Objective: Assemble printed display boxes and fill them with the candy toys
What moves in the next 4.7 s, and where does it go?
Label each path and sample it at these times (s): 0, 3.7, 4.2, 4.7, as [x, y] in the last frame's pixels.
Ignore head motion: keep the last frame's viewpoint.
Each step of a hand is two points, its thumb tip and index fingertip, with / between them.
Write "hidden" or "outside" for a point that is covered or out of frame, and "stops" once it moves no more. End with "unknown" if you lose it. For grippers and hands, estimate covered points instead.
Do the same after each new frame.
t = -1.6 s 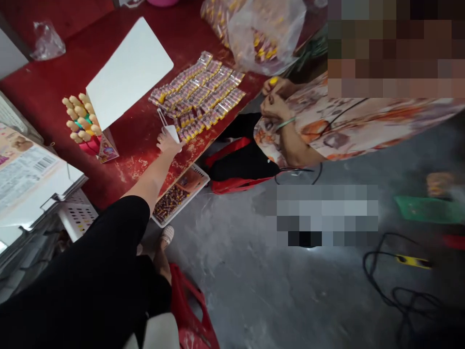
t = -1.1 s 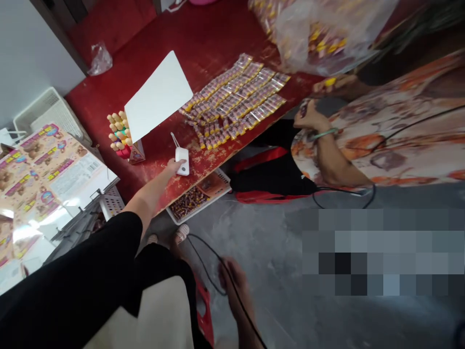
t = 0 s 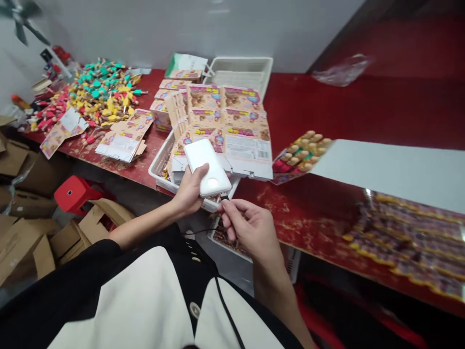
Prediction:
white power bank: [207, 168] [91, 181] hidden hidden
black cable: [218, 286] [96, 206] hidden hidden
left hand: [211, 162]/[209, 159] [84, 160]/[89, 156] stops
right hand: [220, 199]/[218, 211] [113, 191]/[112, 188] unknown

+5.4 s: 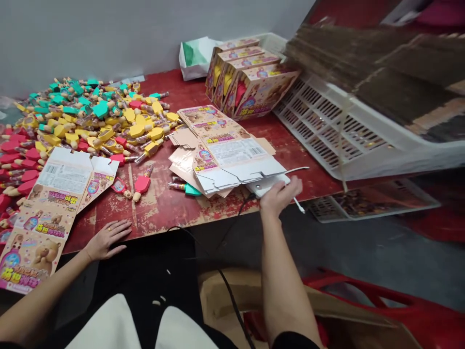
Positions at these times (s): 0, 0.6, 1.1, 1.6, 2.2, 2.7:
printed display box blank: [51, 213] [51, 213] [55, 232] [53, 233] outside hidden
white power bank: [269, 185] [249, 194] stops
left hand: [124, 243]/[133, 229] [115, 236]/[119, 223] [106, 219]/[91, 206] [112, 218]/[95, 206] outside unknown
right hand: [280, 178]/[290, 174] [184, 154]/[181, 148] [86, 179]/[93, 165] [83, 180]/[79, 162] outside unknown

